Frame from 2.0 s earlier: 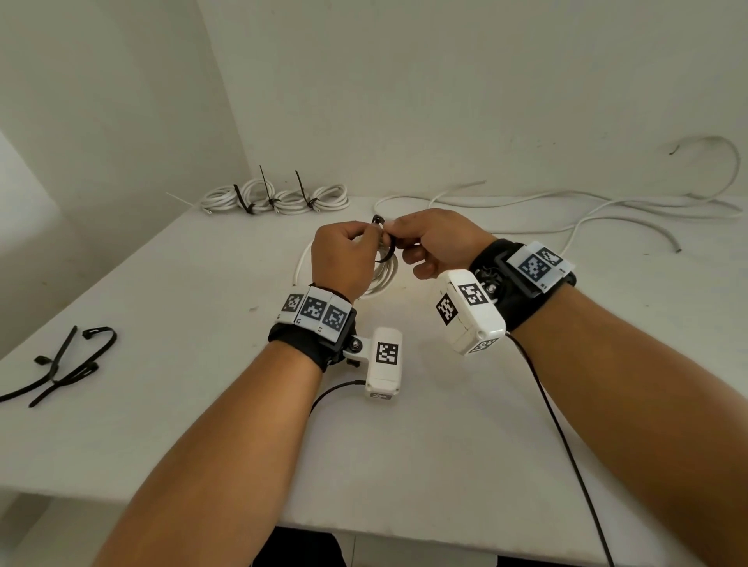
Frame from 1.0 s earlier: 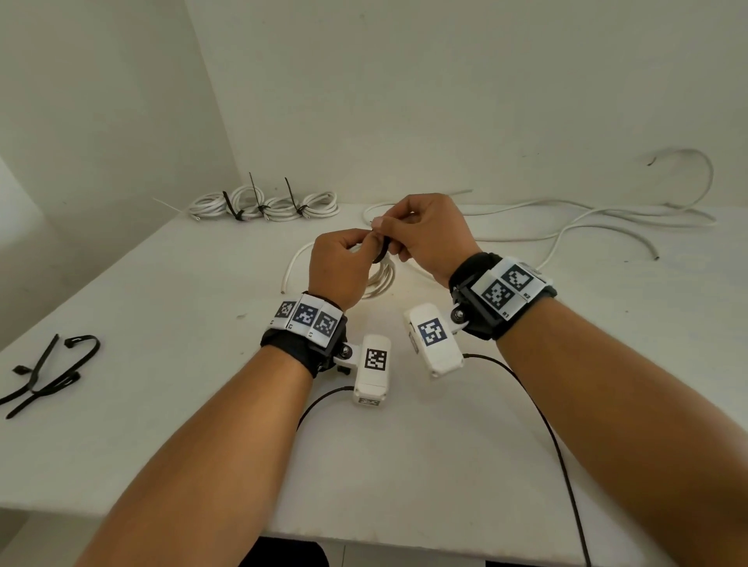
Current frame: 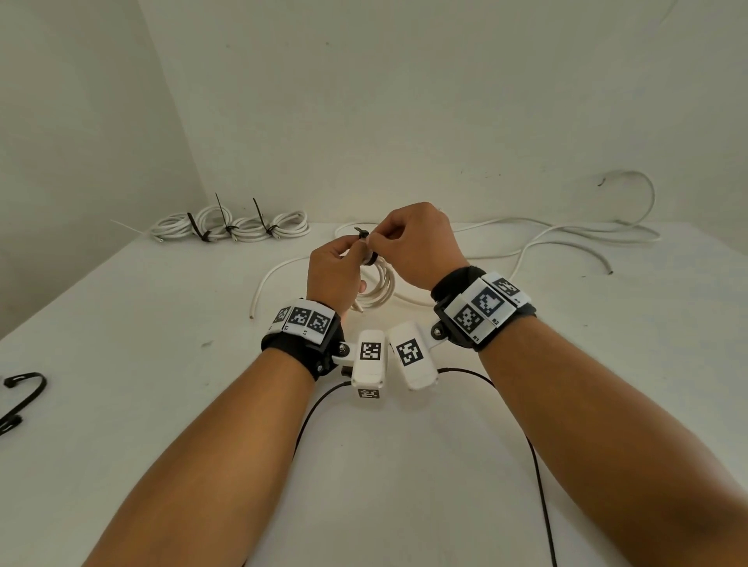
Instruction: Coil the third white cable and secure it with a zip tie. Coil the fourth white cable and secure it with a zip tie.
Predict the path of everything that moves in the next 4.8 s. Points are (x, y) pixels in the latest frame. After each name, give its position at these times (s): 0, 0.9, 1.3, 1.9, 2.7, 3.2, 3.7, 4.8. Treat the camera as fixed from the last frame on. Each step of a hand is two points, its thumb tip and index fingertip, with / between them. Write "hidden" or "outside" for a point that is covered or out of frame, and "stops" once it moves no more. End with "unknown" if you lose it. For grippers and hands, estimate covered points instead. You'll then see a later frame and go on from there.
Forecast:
white cable: (378, 288) (399, 295) (406, 299) (404, 295) (321, 286) (201, 247) (146, 250) (152, 253)
black zip tie: (368, 248) (393, 247) (406, 250) (403, 233) (312, 224) (164, 217) (120, 243) (116, 264)
white cable: (520, 257) (520, 257) (520, 257) (520, 257) (520, 257) (520, 257) (520, 257) (227, 290)
left hand: (364, 248)/(376, 254) (377, 249)/(392, 267) (396, 251)/(397, 265) (402, 255)/(398, 261) (316, 245)/(306, 243) (187, 338)/(152, 289) (187, 346)/(155, 294) (182, 343)/(148, 293)
right hand: (376, 234)/(375, 243) (409, 203)/(400, 231) (415, 204)/(414, 232) (389, 212)/(393, 247) (320, 240)/(315, 258) (188, 240)/(182, 228) (149, 249)/(146, 238) (270, 281)/(265, 282)

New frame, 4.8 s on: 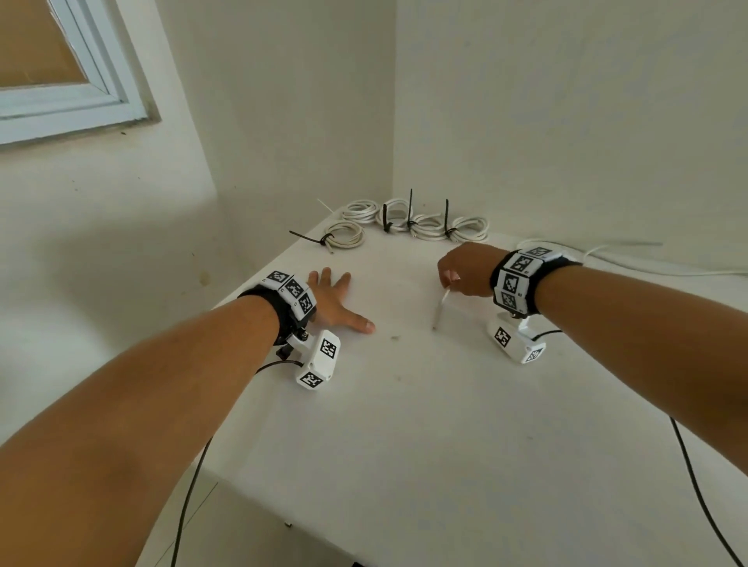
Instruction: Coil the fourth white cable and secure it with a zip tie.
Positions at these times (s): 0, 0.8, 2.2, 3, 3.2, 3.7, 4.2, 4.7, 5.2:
white cable: (444, 298) (521, 274) (540, 333) (587, 272) (592, 279) (609, 218) (571, 269) (588, 299) (604, 260)
left hand: (370, 329)/(343, 273) (515, 284)/(521, 303) (540, 264)/(540, 295) (608, 268)/(591, 314) (608, 276)/(590, 320) (624, 195)/(647, 229) (556, 200)/(582, 223) (594, 240)/(592, 276) (637, 236)/(634, 287)
right hand: (453, 287)/(448, 288) (540, 277)/(539, 274) (542, 339)/(555, 352) (626, 282)/(630, 276) (634, 282)/(643, 277) (653, 233)/(626, 239) (603, 282)/(599, 298) (603, 308)/(605, 319) (661, 261)/(666, 259)

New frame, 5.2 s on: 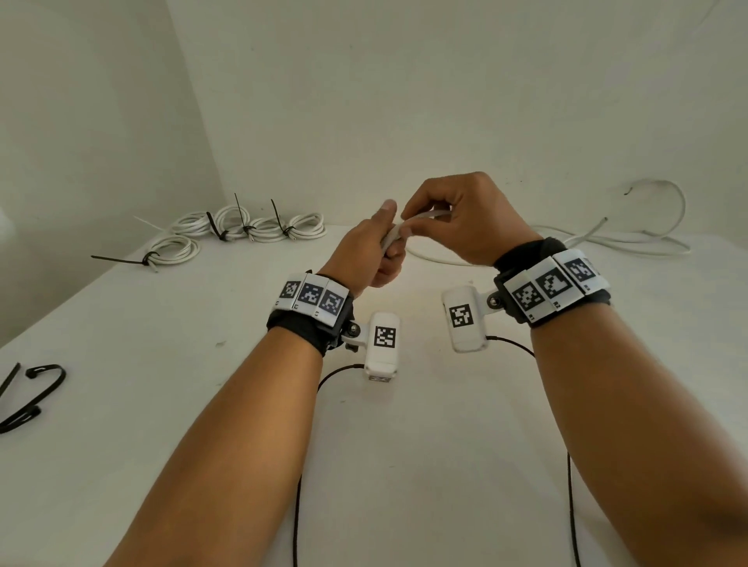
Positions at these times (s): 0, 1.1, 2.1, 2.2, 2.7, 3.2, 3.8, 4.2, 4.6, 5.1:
white cable: (395, 233) (368, 240) (397, 236) (399, 230) (396, 190) (373, 245) (381, 264) (403, 250) (413, 243) (391, 238)
left hand: (392, 206)/(392, 248) (336, 166)/(353, 190) (397, 215)/(395, 254) (397, 207)/(393, 251) (369, 166)/(377, 212) (331, 167)/(350, 193) (385, 233)/(375, 260) (407, 226)/(402, 266) (400, 200)/(396, 243) (361, 178)/(380, 232)
right hand: (403, 223)/(407, 220) (378, 251)/(379, 263) (406, 222)/(416, 216) (411, 211)/(414, 210) (419, 196)/(401, 205) (388, 257)/(384, 265) (394, 273)/(385, 282) (410, 232)/(417, 228) (413, 203)/(410, 206) (403, 214)/(389, 191)

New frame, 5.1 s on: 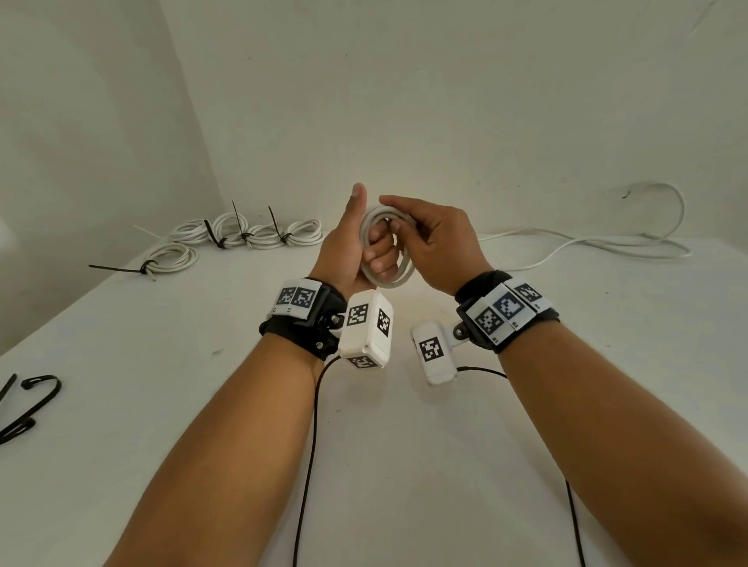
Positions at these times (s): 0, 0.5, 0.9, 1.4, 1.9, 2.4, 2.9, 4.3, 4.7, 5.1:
white cable: (387, 246) (386, 235) (379, 232) (277, 265) (31, 337) outside outside (378, 284) (362, 304) (379, 331)
black zip tie: (11, 429) (11, 429) (11, 429) (11, 429) outside outside (15, 329) (394, 328) (401, 292) (373, 322)
left hand: (355, 186)/(375, 239) (349, 170)/(391, 220) (343, 178)/(367, 223) (250, 223)/(249, 261) outside outside outside (354, 229)/(372, 267) (348, 264)/(346, 288) (371, 283)/(372, 313)
right hand: (398, 220)/(384, 199) (412, 209)/(397, 187) (393, 206)/(388, 181) (277, 249)/(288, 253) (33, 321)/(105, 346) outside (56, 318)/(40, 329) (376, 253)/(393, 276) (404, 273)/(400, 279) (377, 291)/(400, 309)

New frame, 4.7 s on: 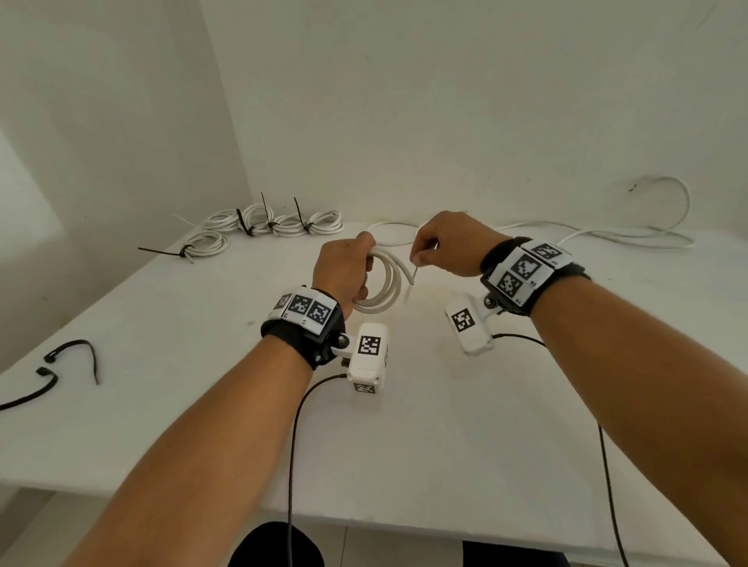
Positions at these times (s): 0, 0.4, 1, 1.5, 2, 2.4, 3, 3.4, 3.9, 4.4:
white cable: (381, 279) (395, 303) (390, 304) (386, 297) (391, 312) (384, 298) (383, 296) (379, 285) (381, 291) (380, 295)
black zip tie: (415, 272) (389, 298) (386, 300) (397, 265) (386, 254) (382, 264) (381, 274) (375, 271) (369, 273) (362, 254)
left hand: (369, 244)/(367, 265) (389, 262)/(390, 286) (381, 261)/(381, 288) (364, 254)/(373, 276) (367, 272)/(374, 293) (359, 260)/(374, 272) (360, 262)/(375, 277) (351, 262)/(359, 271) (354, 262)/(367, 272) (362, 264)/(363, 275)
right hand: (418, 254)/(414, 259) (394, 269)/(414, 285) (383, 318)/(387, 298) (370, 282)/(382, 281) (375, 265)/(387, 260) (371, 275)/(369, 264) (382, 269)/(394, 266) (381, 273)/(392, 268) (380, 278)/(386, 277) (376, 279)/(385, 279)

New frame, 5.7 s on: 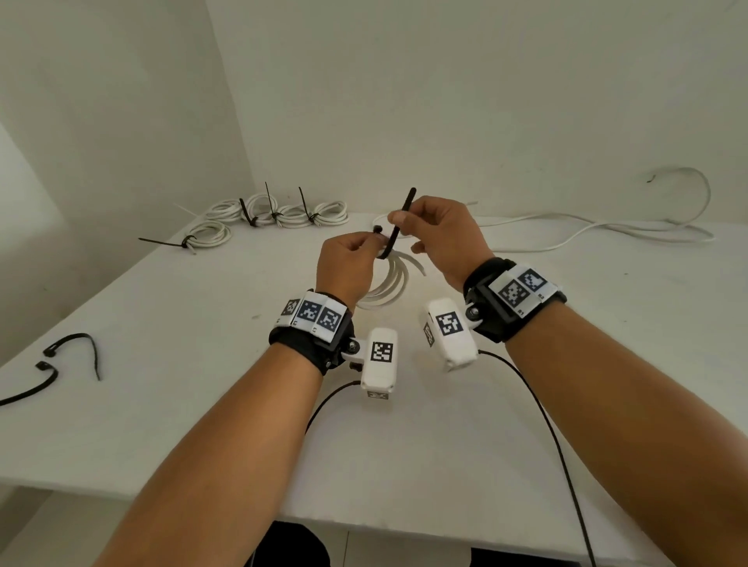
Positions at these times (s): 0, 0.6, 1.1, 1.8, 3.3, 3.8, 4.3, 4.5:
white cable: (389, 281) (367, 285) (369, 282) (378, 284) (394, 291) (396, 289) (383, 283) (392, 285)
black zip tie: (395, 231) (359, 250) (366, 248) (375, 249) (383, 247) (398, 235) (372, 252) (391, 228)
left hand: (375, 237)/(390, 241) (351, 244)/(364, 254) (360, 242)/(371, 255) (371, 244)/(384, 258) (363, 254)/(376, 254) (392, 238)/(383, 259) (373, 237)/(374, 255) (388, 236)/(383, 257)
right hand: (397, 216)/(401, 230) (367, 241)/(366, 249) (374, 236)/(375, 250) (379, 235)/(380, 246) (400, 215)/(398, 226) (414, 199)/(411, 209) (376, 220)/(376, 263) (386, 223)/(401, 251)

